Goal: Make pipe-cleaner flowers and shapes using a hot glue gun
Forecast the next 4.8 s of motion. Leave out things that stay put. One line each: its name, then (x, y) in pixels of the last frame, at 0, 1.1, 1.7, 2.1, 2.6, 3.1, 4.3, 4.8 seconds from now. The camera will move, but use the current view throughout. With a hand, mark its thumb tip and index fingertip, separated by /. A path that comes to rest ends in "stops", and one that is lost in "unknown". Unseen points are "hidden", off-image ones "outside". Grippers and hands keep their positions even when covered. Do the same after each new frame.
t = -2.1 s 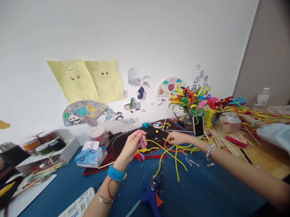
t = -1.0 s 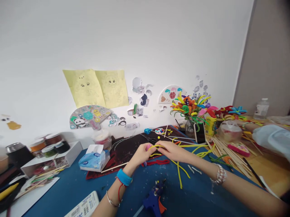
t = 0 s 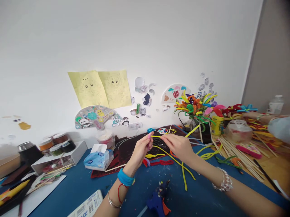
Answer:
yellow pipe cleaner: (162, 137) (154, 139) (154, 139) (155, 138) (154, 136) (151, 135) (145, 131) (151, 136)
pink pipe cleaner bundle: (149, 137) (156, 141) (149, 137) (150, 138) (153, 139) (151, 138) (145, 137) (146, 142)
left hand: (151, 139)/(155, 134) (156, 141)/(158, 146) (150, 137)/(152, 141) (151, 138)/(153, 141) (154, 140)/(156, 143) (152, 139)/(156, 141) (145, 137)/(146, 142) (147, 141)/(148, 147)
right hand: (164, 140)/(161, 139) (159, 140)/(158, 140) (158, 142)/(155, 137) (158, 141)/(157, 137) (156, 140)/(154, 139) (156, 140)/(152, 139) (150, 138)/(147, 137) (150, 142)/(149, 140)

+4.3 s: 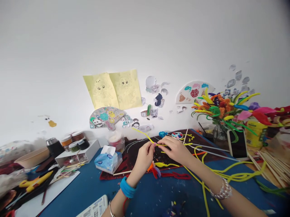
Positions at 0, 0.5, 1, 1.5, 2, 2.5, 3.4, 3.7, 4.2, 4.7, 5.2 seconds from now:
yellow pipe cleaner: (153, 142) (160, 152) (158, 155) (159, 157) (178, 163) (172, 157) (162, 146) (162, 145) (164, 147) (161, 148) (156, 146)
pink pipe cleaner bundle: (155, 145) (155, 151) (156, 157) (155, 159) (154, 161) (153, 163) (158, 160) (159, 160) (160, 161) (158, 162) (159, 159)
left hand: (155, 145)/(155, 151) (157, 150)/(158, 157) (156, 151)/(157, 157) (158, 157)/(159, 162) (158, 154)/(159, 152) (159, 155)/(161, 161) (163, 150)/(165, 152) (163, 150)/(165, 152) (165, 151)/(167, 152) (165, 151)/(164, 156) (161, 149)/(163, 154)
right hand: (161, 146)/(158, 145) (161, 152)/(160, 149) (164, 154)/(158, 152) (162, 157)/(158, 158) (161, 149)/(160, 153) (163, 154)/(161, 155) (166, 145)/(162, 145) (165, 146)/(162, 145) (167, 146)/(166, 148) (164, 147)/(162, 150) (163, 147)/(158, 148)

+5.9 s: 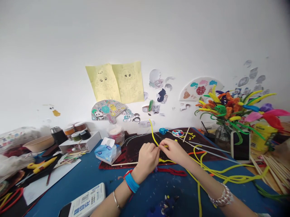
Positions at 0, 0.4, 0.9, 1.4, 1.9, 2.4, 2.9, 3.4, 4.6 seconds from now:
pink pipe cleaner bundle: (155, 155) (155, 155) (157, 154) (157, 155) (162, 153) (165, 156) (162, 155) (155, 150) (155, 154)
left hand: (159, 149)/(160, 153) (159, 145)/(161, 150) (158, 143)/(159, 145) (159, 145)/(156, 143) (154, 142)/(153, 139) (156, 145)/(159, 144) (153, 144)/(154, 148) (150, 142)/(152, 139) (158, 144)/(158, 147)
right hand: (161, 145)/(161, 149) (161, 143)/(160, 146) (161, 144)/(159, 144) (160, 143)/(159, 145) (162, 141)/(159, 142) (161, 143)/(159, 144) (159, 142)/(157, 143) (154, 147)/(153, 148) (156, 149)/(155, 149)

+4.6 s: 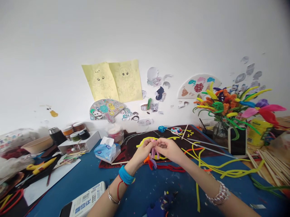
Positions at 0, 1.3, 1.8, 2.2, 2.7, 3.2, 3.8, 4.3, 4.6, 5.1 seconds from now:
left hand: (157, 142)/(156, 144) (156, 143)/(155, 144) (155, 142)/(154, 141) (156, 143)/(155, 141) (157, 144)/(156, 142) (152, 140)/(151, 138) (154, 141)/(155, 143) (152, 139)/(152, 142) (152, 139)/(151, 144) (151, 139)/(149, 146)
right hand: (155, 147)/(154, 147) (157, 145)/(159, 148) (157, 151)/(156, 149) (162, 155)/(159, 151) (163, 157)/(161, 153) (157, 150)/(155, 151) (154, 147)/(155, 155) (155, 145)/(154, 155) (154, 147)/(156, 157) (153, 148)/(154, 158)

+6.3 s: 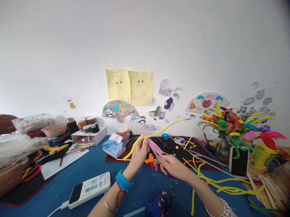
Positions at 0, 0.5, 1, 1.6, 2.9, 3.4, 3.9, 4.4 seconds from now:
yellow pipe cleaner: (150, 136) (158, 155) (165, 152) (171, 148) (173, 146) (174, 143) (175, 144) (173, 151)
pink pipe cleaner bundle: (155, 148) (166, 169) (177, 160) (172, 161) (175, 155) (177, 155) (175, 153) (173, 151)
left hand: (148, 137)/(147, 145) (159, 160)/(159, 165) (172, 151)/(174, 170) (175, 152)/(165, 165) (172, 142)/(172, 151) (176, 143)/(181, 141) (175, 143)/(181, 145) (173, 140)/(178, 152)
right hand: (158, 156)/(157, 168) (175, 177)/(176, 190) (182, 161)/(188, 170) (181, 153)/(179, 156) (174, 147)/(172, 148) (177, 147)/(174, 148) (174, 149)/(168, 148) (173, 152)/(177, 164)

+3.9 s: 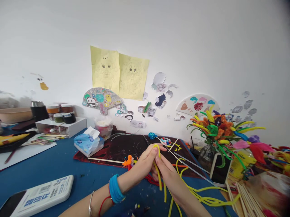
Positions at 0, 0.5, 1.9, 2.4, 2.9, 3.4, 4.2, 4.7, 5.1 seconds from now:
yellow pipe cleaner: (158, 149) (154, 157) (161, 160) (161, 160) (163, 164) (159, 163) (162, 160) (161, 160) (164, 173)
pink pipe cleaner bundle: (156, 161) (153, 159) (160, 163) (160, 164) (159, 168) (158, 167) (162, 162) (160, 162) hidden
left hand: (157, 148)/(165, 151) (155, 144)/(160, 159) (156, 171)/(164, 165) (156, 167)/(163, 156) (162, 173)/(158, 176) (158, 166)/(154, 177) (165, 160)/(162, 174) (164, 163)/(160, 171) (167, 180)/(162, 192)
right hand: (155, 156)/(150, 152) (153, 160)/(156, 176) (169, 164)/(178, 174) (169, 164)/(177, 174) (166, 166)/(174, 177) (162, 163)/(168, 173) (184, 145)/(178, 148) (173, 161)/(166, 165) (168, 165)/(165, 173)

